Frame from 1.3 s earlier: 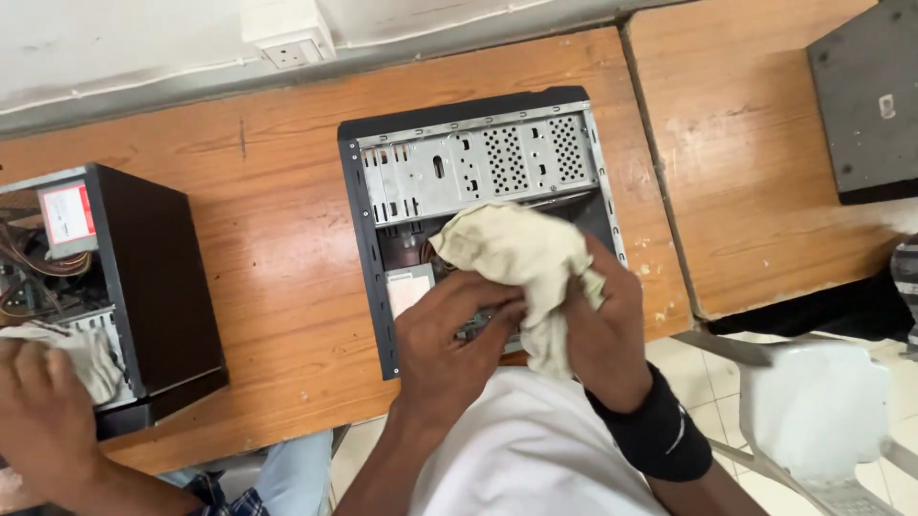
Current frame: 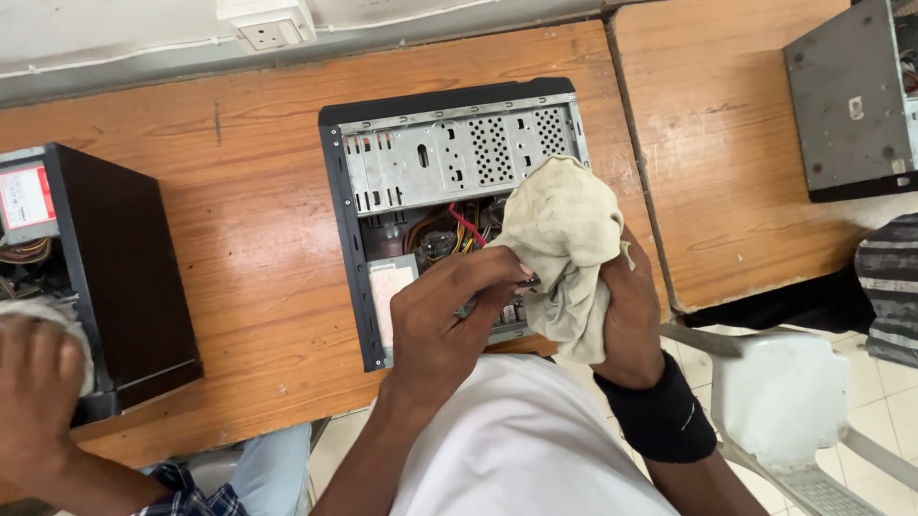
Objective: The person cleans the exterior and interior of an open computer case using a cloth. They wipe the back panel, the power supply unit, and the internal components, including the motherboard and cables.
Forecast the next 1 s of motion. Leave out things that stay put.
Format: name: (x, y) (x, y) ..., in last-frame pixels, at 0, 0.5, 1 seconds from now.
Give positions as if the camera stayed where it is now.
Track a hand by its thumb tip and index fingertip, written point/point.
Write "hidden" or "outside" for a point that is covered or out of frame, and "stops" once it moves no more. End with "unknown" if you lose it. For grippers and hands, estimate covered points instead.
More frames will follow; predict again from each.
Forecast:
cream cleaning cloth: (564, 244) (557, 245) (494, 244)
small black cable connector: (526, 282) (520, 273) (455, 256)
left hand: (514, 285)/(513, 263) (513, 284)/(508, 258) (466, 269)/(451, 243)
right hand: (604, 236)/(573, 200) (595, 259)/(579, 221) (488, 273)/(481, 256)

